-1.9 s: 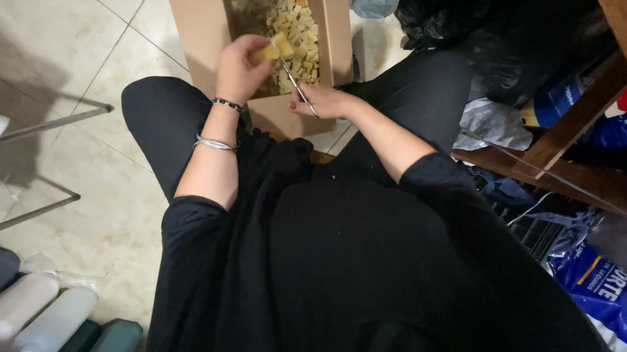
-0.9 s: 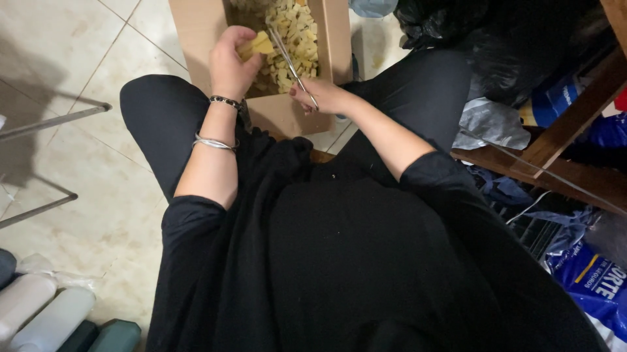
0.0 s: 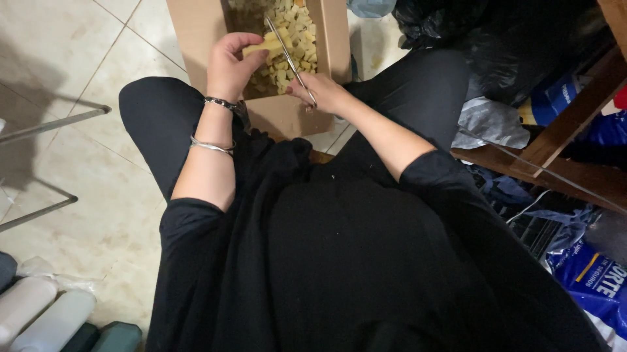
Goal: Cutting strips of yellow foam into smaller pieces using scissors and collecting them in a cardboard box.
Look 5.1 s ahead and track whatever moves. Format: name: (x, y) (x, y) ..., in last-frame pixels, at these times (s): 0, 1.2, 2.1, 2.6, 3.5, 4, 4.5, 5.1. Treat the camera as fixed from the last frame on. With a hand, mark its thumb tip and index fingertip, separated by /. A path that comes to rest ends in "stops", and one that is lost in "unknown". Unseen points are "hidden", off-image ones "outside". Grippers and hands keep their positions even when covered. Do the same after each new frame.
metal scissors: (292, 66) (290, 67) (288, 71) (289, 80) (299, 65) (298, 36) (298, 25) (298, 40)
left hand: (264, 55)/(260, 41) (258, 57)/(257, 47) (260, 56)/(253, 37) (259, 50)/(251, 32) (269, 52)/(250, 16) outside outside outside
right hand: (288, 86)/(301, 95) (286, 90)/(300, 96) (282, 94)/(298, 99) (289, 103)/(295, 106) (295, 85)/(294, 85) (283, 41)/(284, 62) (283, 34)/(286, 50) (284, 70)/(288, 61)

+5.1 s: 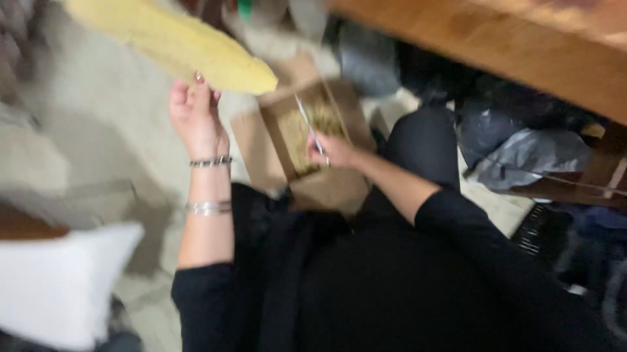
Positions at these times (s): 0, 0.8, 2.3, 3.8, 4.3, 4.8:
metal scissors: (312, 132) (312, 146) (305, 148) (304, 151) (312, 150) (306, 152)
large yellow foam sheet: (171, 41) (272, 117) (270, 131) (269, 140) (289, 145) (286, 147)
left hand: (201, 82)/(187, 80) (250, 122)/(245, 116) (275, 140)/(262, 131) (259, 138)/(254, 128) (286, 146)/(279, 137) (267, 139)/(258, 129)
right hand: (307, 157)/(310, 149) (315, 169)/(317, 152) (310, 175)/(323, 162) (313, 179)/(323, 167) (316, 177)/(330, 161) (313, 180)/(328, 168)

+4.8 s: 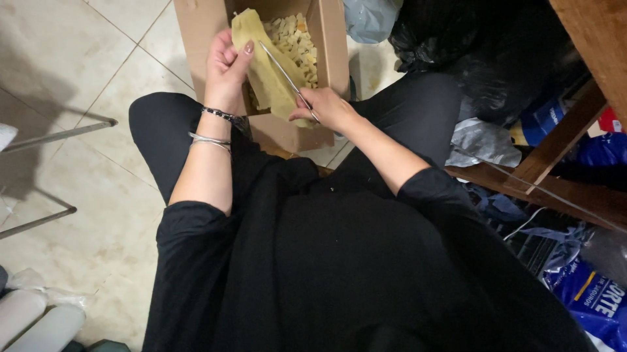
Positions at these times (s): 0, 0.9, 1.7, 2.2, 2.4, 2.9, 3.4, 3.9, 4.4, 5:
metal scissors: (291, 83) (291, 82) (317, 46) (325, 31) (321, 29) (337, 24) (318, 41) (312, 66) (305, 60) (296, 72)
large yellow foam sheet: (269, 68) (280, 91) (283, 60) outside outside hidden hidden hidden hidden hidden
narrow yellow foam strip: hidden hidden (308, 50) (307, 46) (306, 39) (314, 42) (304, 51) (282, 34) (279, 40) (233, 52)
left hand: (250, 48)/(242, 29) (280, 66)/(275, 42) (300, 79)/(282, 47) outside unknown
right hand: (290, 119)/(309, 111) (289, 118)/(307, 111) (306, 87)/(322, 76) (308, 55)/(314, 45) (310, 53)/(312, 44) (319, 52)/(323, 48) (309, 71)/(306, 59) (299, 90)/(308, 77) (298, 85)/(310, 87) (294, 107)/(316, 90)

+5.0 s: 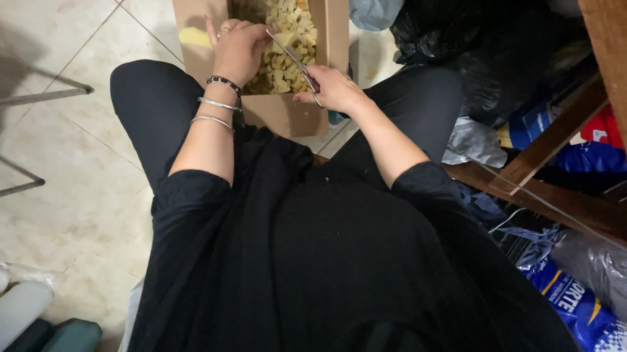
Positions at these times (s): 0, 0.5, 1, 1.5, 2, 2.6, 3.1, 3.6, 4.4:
narrow yellow foam strip: (235, 39) (242, 42) (242, 52) (255, 39) (258, 41) (261, 41) (265, 44) (264, 40) (265, 45)
left hand: (263, 38)/(270, 38) (260, 31)/(261, 28) (275, 39)/(275, 32) (258, 47)/(258, 27) (267, 50)/(266, 28) (268, 50)/(258, 9) (276, 56)/outside (257, 53)/(260, 30) (255, 52)/(263, 21)
right hand: (293, 102)/(317, 87) (300, 92)/(312, 89) (296, 89)/(310, 86) (302, 91)/(305, 90) (298, 84)/(309, 91) (298, 89)/(307, 92) (295, 92)/(309, 93) (295, 97)/(305, 94) (292, 100)/(309, 97)

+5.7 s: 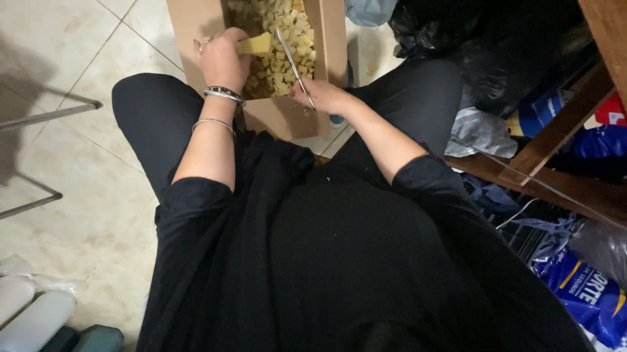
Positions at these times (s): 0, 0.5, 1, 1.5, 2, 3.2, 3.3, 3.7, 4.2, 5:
metal scissors: (295, 69) (287, 73) (291, 73) (294, 68) (287, 72) (289, 74) (288, 77) (290, 72) (285, 71) (293, 47)
narrow yellow foam strip: (251, 45) (257, 49) (270, 53) (256, 44) (260, 46) (262, 48) (256, 48) (269, 49) hidden hidden
left hand: (243, 56)/(244, 39) (248, 58)/(252, 40) (274, 65)/(263, 49) (252, 56)/(252, 37) (262, 58)/(248, 27) (254, 49)/(248, 32) (263, 55)/(255, 34) (267, 58)/(260, 51) (259, 55)/(260, 53) outside
right hand: (292, 95)/(299, 94) (283, 102)/(301, 102) (285, 99)/(299, 99) (289, 91)/(299, 98) (289, 98)/(300, 101) (292, 102)/(300, 101) (286, 106)/(299, 102) (287, 99)/(303, 99) (283, 95)/(293, 96) (278, 64)/(284, 67)

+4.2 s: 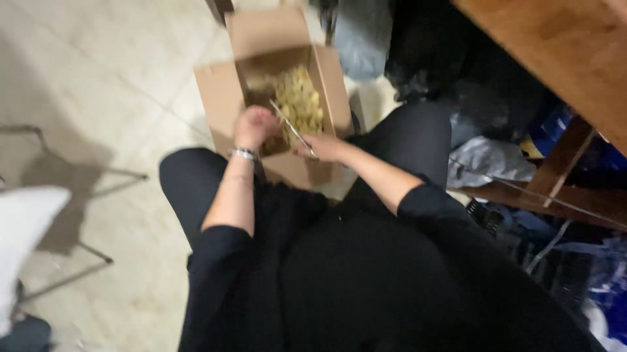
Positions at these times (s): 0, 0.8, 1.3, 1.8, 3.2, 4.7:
metal scissors: (294, 131) (298, 111) (301, 112) (302, 129) (294, 124) (300, 127)
large yellow foam sheet: hidden outside outside (242, 65) (260, 82) (270, 94)
left hand: (271, 120)/(272, 119) outside outside (252, 95)/(244, 77) (265, 107)/(260, 90) (264, 99)/(257, 91)
right hand: (294, 151)/(303, 149) (287, 127)/(293, 127) (290, 126)/(299, 129) (301, 150)/(301, 145) (295, 156)/(311, 143) (300, 159)/(311, 150)

